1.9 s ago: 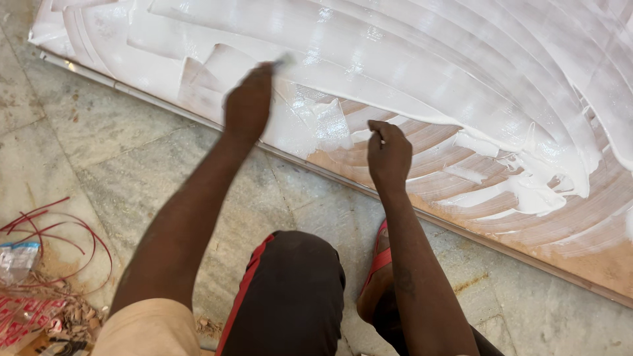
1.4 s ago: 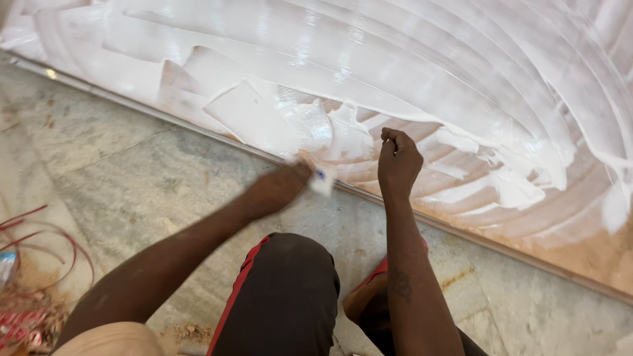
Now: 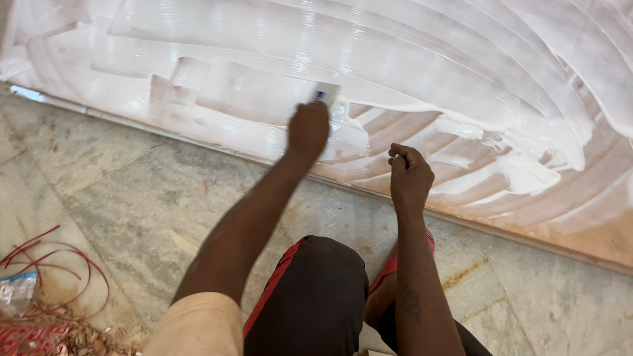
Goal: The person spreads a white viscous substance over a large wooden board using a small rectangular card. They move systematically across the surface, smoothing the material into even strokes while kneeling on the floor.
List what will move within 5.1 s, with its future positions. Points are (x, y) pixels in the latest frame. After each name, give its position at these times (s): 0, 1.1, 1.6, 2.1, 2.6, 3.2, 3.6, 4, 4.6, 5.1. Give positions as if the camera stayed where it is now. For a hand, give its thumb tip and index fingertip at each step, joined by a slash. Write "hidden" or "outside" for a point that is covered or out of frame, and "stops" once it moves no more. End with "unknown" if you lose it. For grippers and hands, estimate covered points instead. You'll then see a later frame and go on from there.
small white spreader card with blue logo: (322, 97) (412, 139) (436, 153) (460, 167) (409, 184) (296, 157) (314, 133) (424, 154) (378, 203) (299, 201)
left hand: (317, 114)/(314, 107) (394, 109)/(387, 95) (243, 103)/(240, 99) (386, 136)/(381, 138) (364, 114)/(360, 110) (285, 101)/(281, 101) (313, 99)/(307, 97) (315, 100)/(310, 95) (364, 115)/(357, 104) (312, 87)/(306, 81)
right hand: (402, 159)/(395, 147) (411, 162)/(413, 158) (262, 122)/(260, 120) (463, 180)/(455, 172) (410, 194)/(410, 181) (301, 168)/(298, 159) (327, 149)/(315, 137) (440, 171)/(430, 155) (370, 225)/(372, 207) (296, 209)/(300, 205)

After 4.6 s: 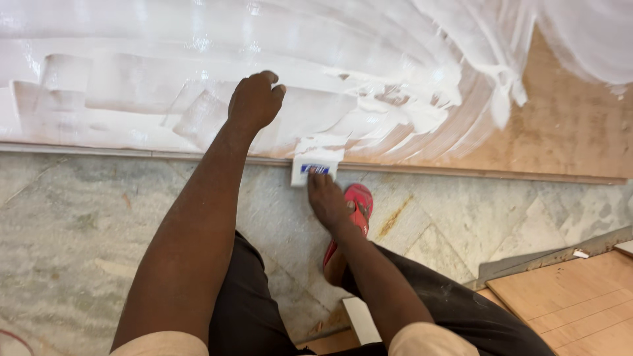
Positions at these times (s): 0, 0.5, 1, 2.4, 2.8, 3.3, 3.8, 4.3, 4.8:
small white spreader card with blue logo: (315, 170) (240, 188) (225, 171) (256, 126) (245, 136) (285, 113) (233, 129) (236, 121) (228, 117)
left hand: (282, 87)/(273, 79) (225, 66)/(216, 61) (198, 76)/(188, 70) (204, 63)/(197, 59) (225, 69)/(214, 62) (219, 172)/(204, 161) (236, 166)/(210, 153) (234, 168)/(222, 155) (228, 172)/(217, 163)
right hand: (313, 192)/(311, 175) (239, 197)/(242, 192) (220, 180)/(224, 175) (272, 134)/(258, 117) (261, 151)/(250, 139) (307, 114)/(292, 109) (253, 126)/(241, 119) (255, 114)/(243, 107) (248, 111)/(236, 106)

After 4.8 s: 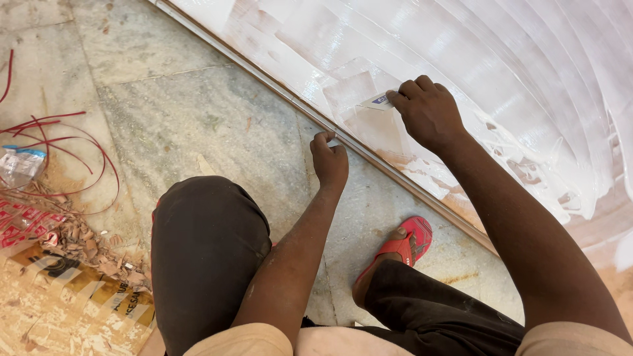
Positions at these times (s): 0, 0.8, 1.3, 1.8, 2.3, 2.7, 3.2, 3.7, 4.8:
small white spreader card with blue logo: (379, 101) (287, 99) (311, 104) (255, 38) (418, 142) (575, 156) outside outside outside
left hand: (337, 147)/(332, 134) (287, 140)/(273, 126) (286, 146)/(272, 128) (292, 136)/(278, 113) (348, 119)/(342, 98) (448, 172)/(467, 157) (500, 235)/(526, 220) (587, 284)/(610, 276) (614, 318)/outside
right hand: (400, 105)/(392, 95) (292, 116)/(290, 105) (323, 112)/(315, 101) (275, 40)/(266, 33) (438, 144)/(419, 132) (589, 183)/(590, 175) outside outside outside

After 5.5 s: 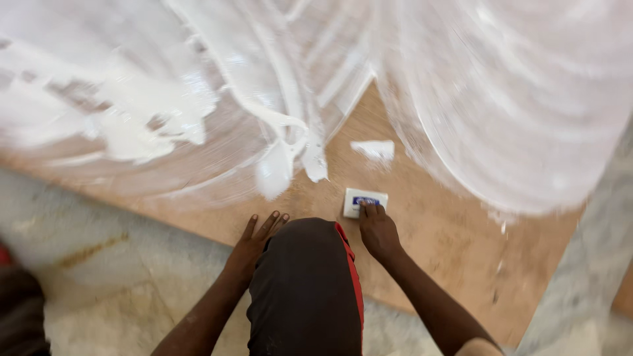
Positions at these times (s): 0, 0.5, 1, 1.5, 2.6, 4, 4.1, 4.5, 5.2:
small white spreader card with blue logo: (365, 203) (340, 150) (141, 6) outside (380, 128) (48, 35) (93, 18) (342, 82) (423, 208)
left hand: (291, 257)/(295, 224) (244, 230)/(250, 216) outside outside (241, 150)/(248, 115) (92, 178)/(81, 148) (99, 166)/(88, 137) (219, 129)/(221, 97) (293, 157)/(306, 126)
right hand: (369, 221)/(366, 204) (346, 156)/(350, 156) (160, 10)/(149, 2) outside (385, 137)/(376, 132) (53, 16)/(54, 15) (104, 16)/(102, 17) (351, 90)/(345, 88) (420, 228)/(425, 220)

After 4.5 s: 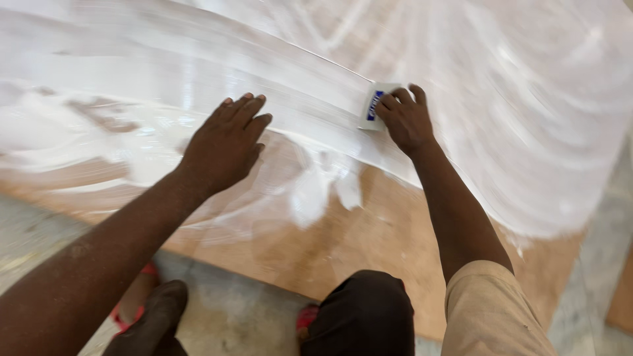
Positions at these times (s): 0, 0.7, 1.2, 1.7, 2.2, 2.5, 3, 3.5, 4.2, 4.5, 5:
small white spreader card with blue logo: (378, 106) (443, 235) (311, 108) outside outside outside outside outside (126, 189) outside (97, 234)
left hand: (261, 150)/(267, 116) (330, 182)/(346, 150) (181, 174)/(169, 138) outside outside outside outside outside (3, 231)/outside outside outside
right hand: (387, 114)/(380, 113) (441, 255)/(445, 247) (321, 120)/(321, 114) outside outside outside outside outside (146, 187)/(118, 182) outside (119, 220)/(88, 215)

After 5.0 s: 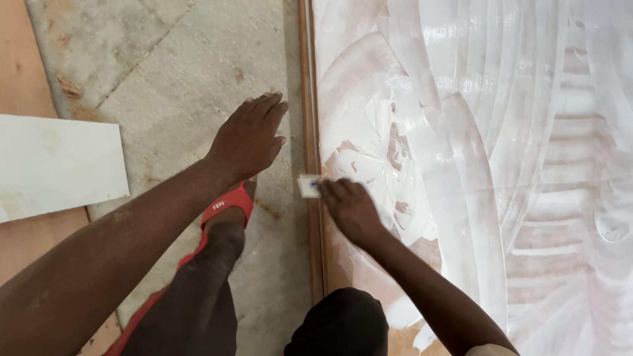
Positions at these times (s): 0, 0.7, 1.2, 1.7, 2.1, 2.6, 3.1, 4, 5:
small white spreader card with blue logo: (313, 186) (400, 70) (438, 230) outside (449, 277) (406, 103) outside (492, 293) (341, 170)
left hand: (282, 140)/(281, 103) (300, 152)/(304, 118) (355, 189)/(366, 158) (402, 250)/(423, 226) (368, 196)/(382, 168) (351, 178)/(364, 148) (416, 254)/(435, 231) (348, 221)/(359, 189) (293, 176)/(296, 143)
right hand: (333, 196)/(325, 174) (409, 81)/(395, 72) (448, 244)/(438, 235) outside (450, 299)/(449, 282) (430, 110)/(420, 104) outside (479, 304)/(487, 298) (358, 184)/(348, 171)

